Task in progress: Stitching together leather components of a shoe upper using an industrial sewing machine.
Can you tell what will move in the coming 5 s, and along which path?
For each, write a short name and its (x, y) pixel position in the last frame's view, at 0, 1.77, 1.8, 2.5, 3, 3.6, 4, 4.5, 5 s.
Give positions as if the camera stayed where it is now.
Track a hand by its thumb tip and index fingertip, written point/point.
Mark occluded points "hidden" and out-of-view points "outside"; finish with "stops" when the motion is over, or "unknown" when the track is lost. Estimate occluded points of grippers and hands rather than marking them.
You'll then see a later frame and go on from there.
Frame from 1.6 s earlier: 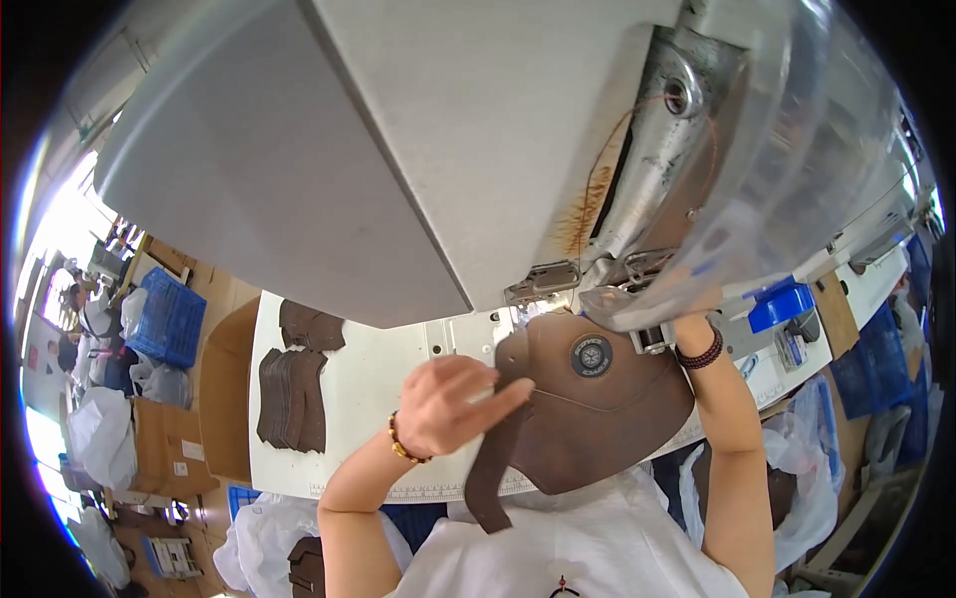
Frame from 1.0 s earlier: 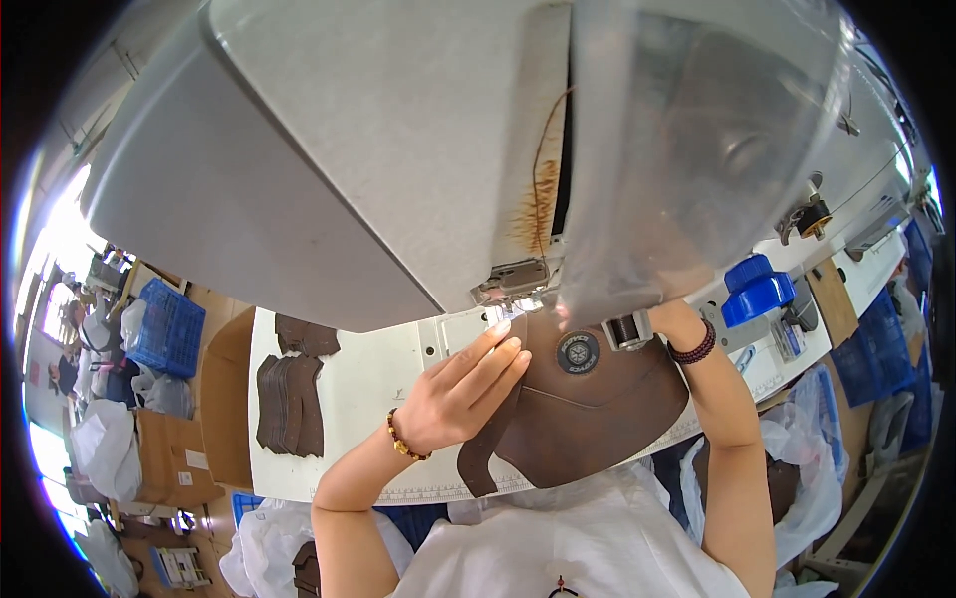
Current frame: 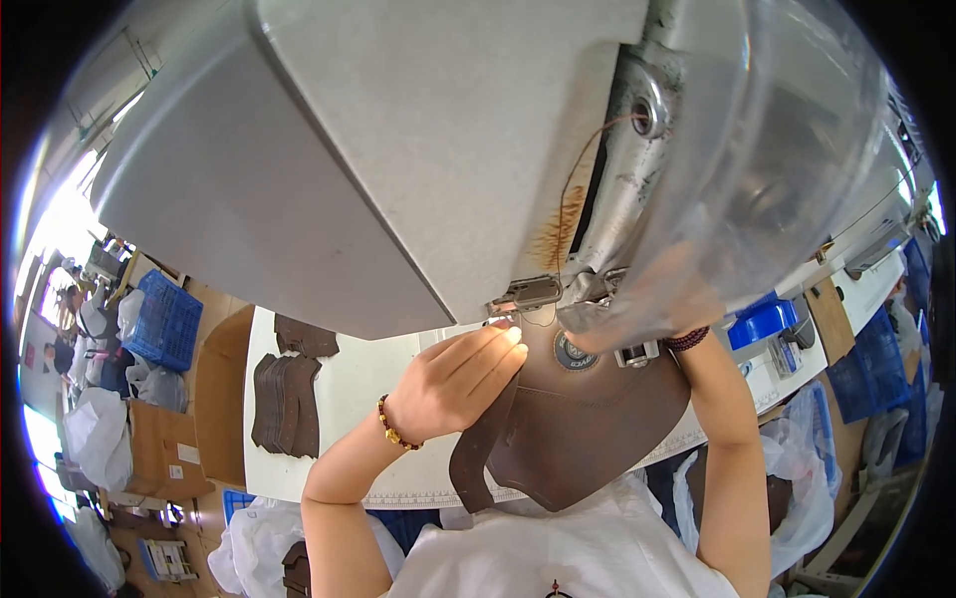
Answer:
brown leather shoe panel with round badge: (587, 404) (590, 393) (590, 392) (582, 382) (577, 382) (579, 382) (582, 381) (573, 353) (569, 332)
curved brown leather strip: (487, 426) (491, 414) (492, 411) (497, 402) (479, 403) (492, 409) (492, 416) (497, 391) (504, 368)
left hand: (497, 374)/(517, 350) (501, 362)/(522, 337) (502, 363)/(521, 336) (495, 351)/(497, 317) (484, 387)/(501, 371) (492, 388)/(506, 376) (494, 387)/(508, 380) (495, 367)/(512, 354) (490, 361)/(507, 345)
right hand: (618, 311)/(591, 297) (591, 314)/(594, 276) (595, 313)/(600, 271) (581, 446)/(553, 423) (588, 449)/(551, 424) (587, 448)/(554, 424) (583, 442)/(557, 413) (595, 407)/(568, 375) (590, 394)/(563, 360)

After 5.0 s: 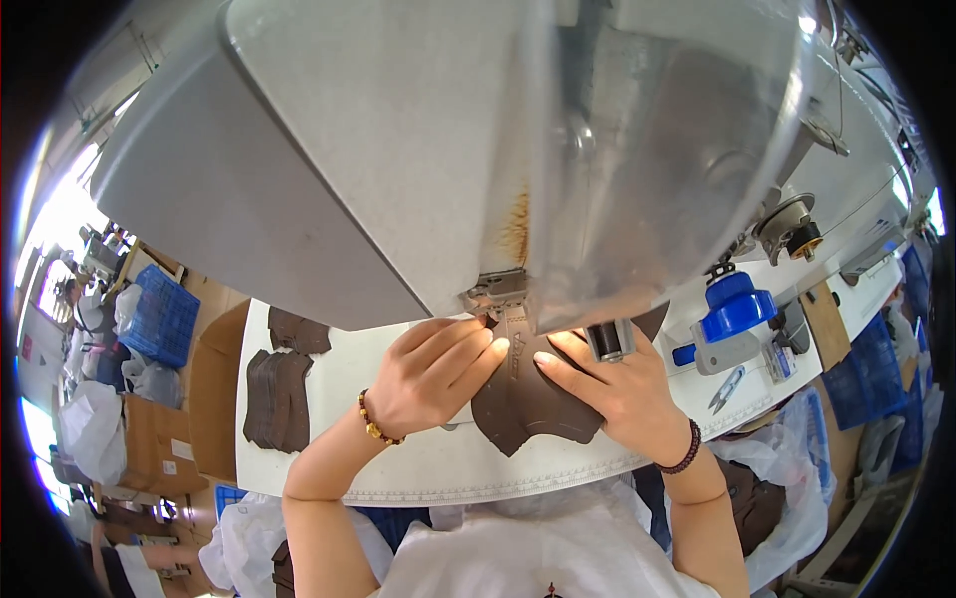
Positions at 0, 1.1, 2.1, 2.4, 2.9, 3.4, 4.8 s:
brown leather shoe panel with round badge: (556, 332) (553, 327) (551, 326) (549, 319) (537, 325) stops
curved brown leather strip: (490, 366) (489, 346) (491, 347) (493, 341) (494, 329) (496, 322) (499, 319)
left hand: (476, 359)/(492, 344) (486, 399)/(508, 385) (503, 406)/(518, 398) (500, 406)/(517, 397) (510, 384)/(522, 381) (506, 367)/(523, 357) (486, 349)/(499, 335)
right hand: (576, 395)/(549, 360) (556, 394)/(547, 380) (555, 389)/(547, 379) (562, 392)/(538, 368) (586, 368)/(540, 350) (585, 346)/(542, 332) (577, 346)/(537, 326)

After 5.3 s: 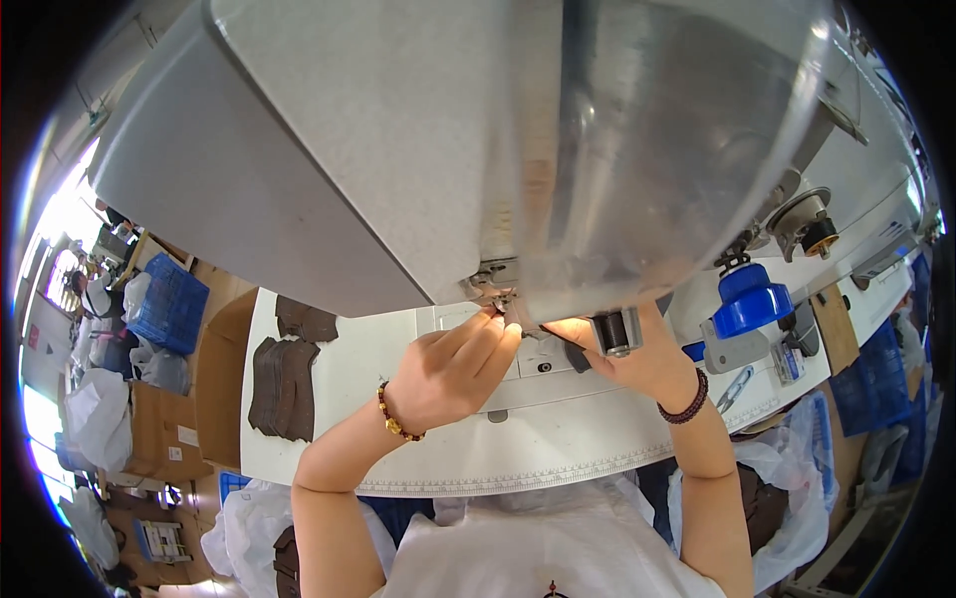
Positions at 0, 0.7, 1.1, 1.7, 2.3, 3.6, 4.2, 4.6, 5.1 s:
brown leather shoe panel with round badge: (545, 318) (559, 307) (566, 300) (618, 348) (623, 370) (628, 355) (598, 360) (599, 343) (596, 348)
curved brown leather strip: (509, 309) hidden hidden (555, 344) (561, 365) hidden hidden hidden hidden
curved brown leather strip: hidden hidden hidden hidden hidden hidden hidden (315, 386) (329, 406)
left hand: (490, 343)/(510, 327) (488, 327)/(491, 313) (492, 326)/(491, 316) (529, 414)/(526, 420) (520, 413)/(519, 417) (588, 427)/(544, 426) (550, 417)/(552, 436) (321, 367)/(313, 366) (334, 380)/(326, 380)
right hand: (582, 338)/(540, 318) (572, 337)/(557, 313) (580, 321)/(542, 304) (629, 391)/(611, 369) (626, 420)/(609, 402) (667, 297)/(690, 257) (593, 299)/(611, 270) (592, 272)/(623, 278) (593, 274)/(630, 291)

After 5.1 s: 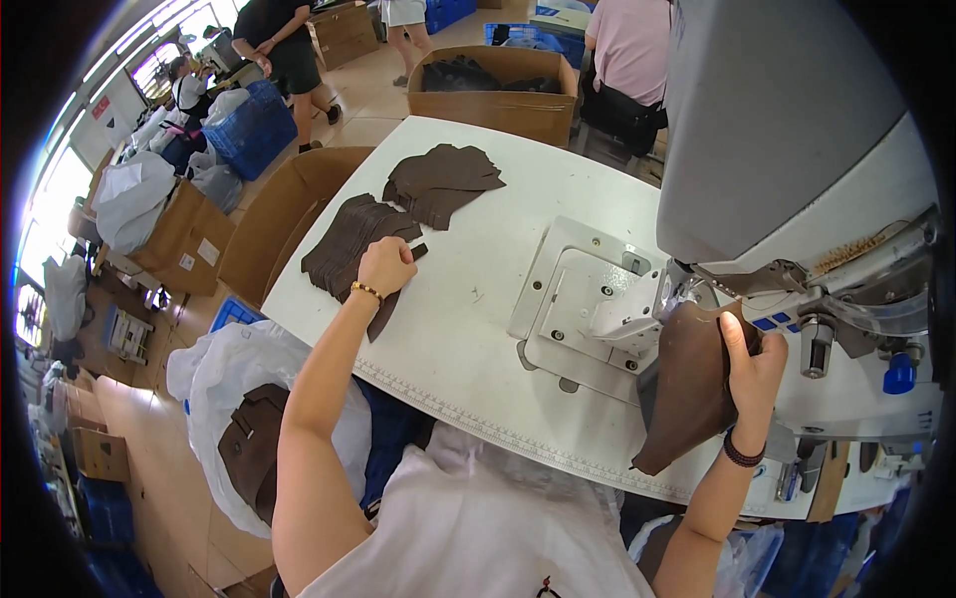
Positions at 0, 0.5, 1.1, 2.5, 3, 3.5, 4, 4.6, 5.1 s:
brown leather shoe panel with round badge: (693, 374) (683, 379) (669, 390) (660, 387) (662, 384) (664, 381) (676, 373) (698, 376) (700, 378)
curved brown leather strip: (391, 290) (484, 293) (639, 327) (647, 309) (645, 315) (642, 323) (641, 323) (657, 382) (641, 358)
left hand: (411, 268)/(404, 264) (480, 264)/(497, 239) (629, 334)/(660, 331) (634, 327)/(661, 323) (632, 328)/(664, 321) (632, 326)/(664, 316) (638, 337)/(673, 317) (626, 351)/(668, 336) (629, 350)/(659, 341)
right hand: (731, 312)/(740, 343) (715, 319)/(722, 311) (701, 334)/(709, 327) (685, 342)/(702, 317) (694, 328)/(708, 298) (696, 307)/(710, 274) (699, 299)/(715, 263) (667, 427)/(671, 402) (667, 440)/(674, 412)

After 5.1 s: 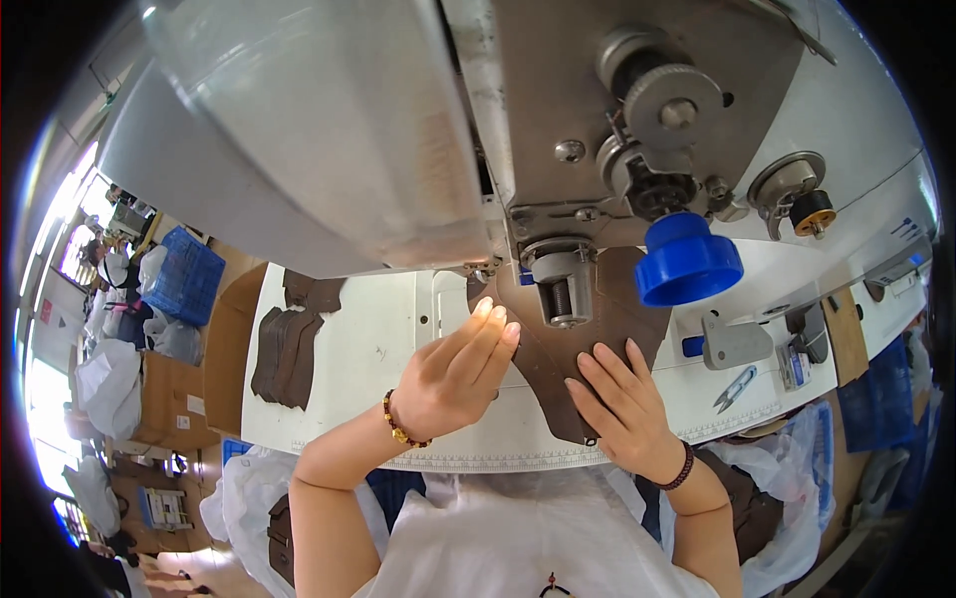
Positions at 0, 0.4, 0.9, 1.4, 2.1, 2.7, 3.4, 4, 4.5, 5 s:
brown leather shoe panel with round badge: (583, 338) (586, 335) (581, 330) (572, 345) (557, 348) (554, 348) (556, 324) (557, 321) (559, 322) (558, 300)
curved brown leather strip: (502, 351) (497, 339) (494, 332) (485, 321) (481, 334) (479, 331) (479, 315) (483, 307) (485, 305) (490, 297)
left hand: (490, 349)/(508, 329) (501, 346)/(514, 328) (501, 333)/(511, 318) (484, 327)/(495, 309) (476, 360)/(497, 339) (479, 358)/(490, 347) (475, 333)/(488, 310) (467, 366)/(482, 348) (472, 361)/(486, 350) (473, 337)/(487, 320)
right hand: (587, 410)/(572, 383) (612, 410)/(585, 377) (612, 401)/(581, 371) (542, 427)/(535, 394) (524, 446)/(517, 420) (512, 447)/(506, 422) (514, 414)/(503, 381) (522, 409)/(514, 379) (526, 410)/(519, 380) (539, 374)/(524, 345)

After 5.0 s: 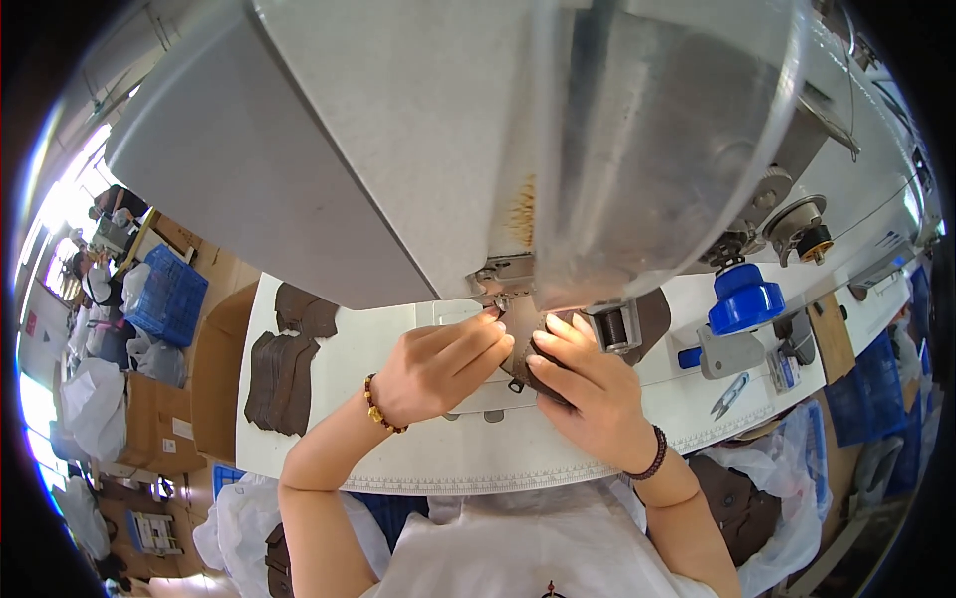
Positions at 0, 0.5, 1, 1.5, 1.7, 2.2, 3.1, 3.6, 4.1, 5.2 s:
curved brown leather strip: (503, 320) (505, 327) (536, 319) (530, 320) (534, 319) (511, 320) (513, 315) (511, 323) (509, 323) (511, 315)
left hand: (487, 360)/(502, 343) (529, 404)/(507, 363) (589, 363)/(567, 381) (586, 362)/(586, 367) (579, 353)/(583, 369) (587, 365)/(608, 364) (487, 348)/(502, 333) (493, 357)/(502, 349) (487, 360)/(503, 349) (482, 336)/(505, 316)
right hand: (550, 394)/(539, 366) (563, 400)/(589, 350) (591, 348)/(616, 355) (561, 359)/(561, 351) (573, 347)/(575, 341) (590, 373)/(567, 350) (559, 378)/(545, 350) (560, 378)/(544, 349) (570, 399)/(555, 370) (586, 354)/(558, 335)

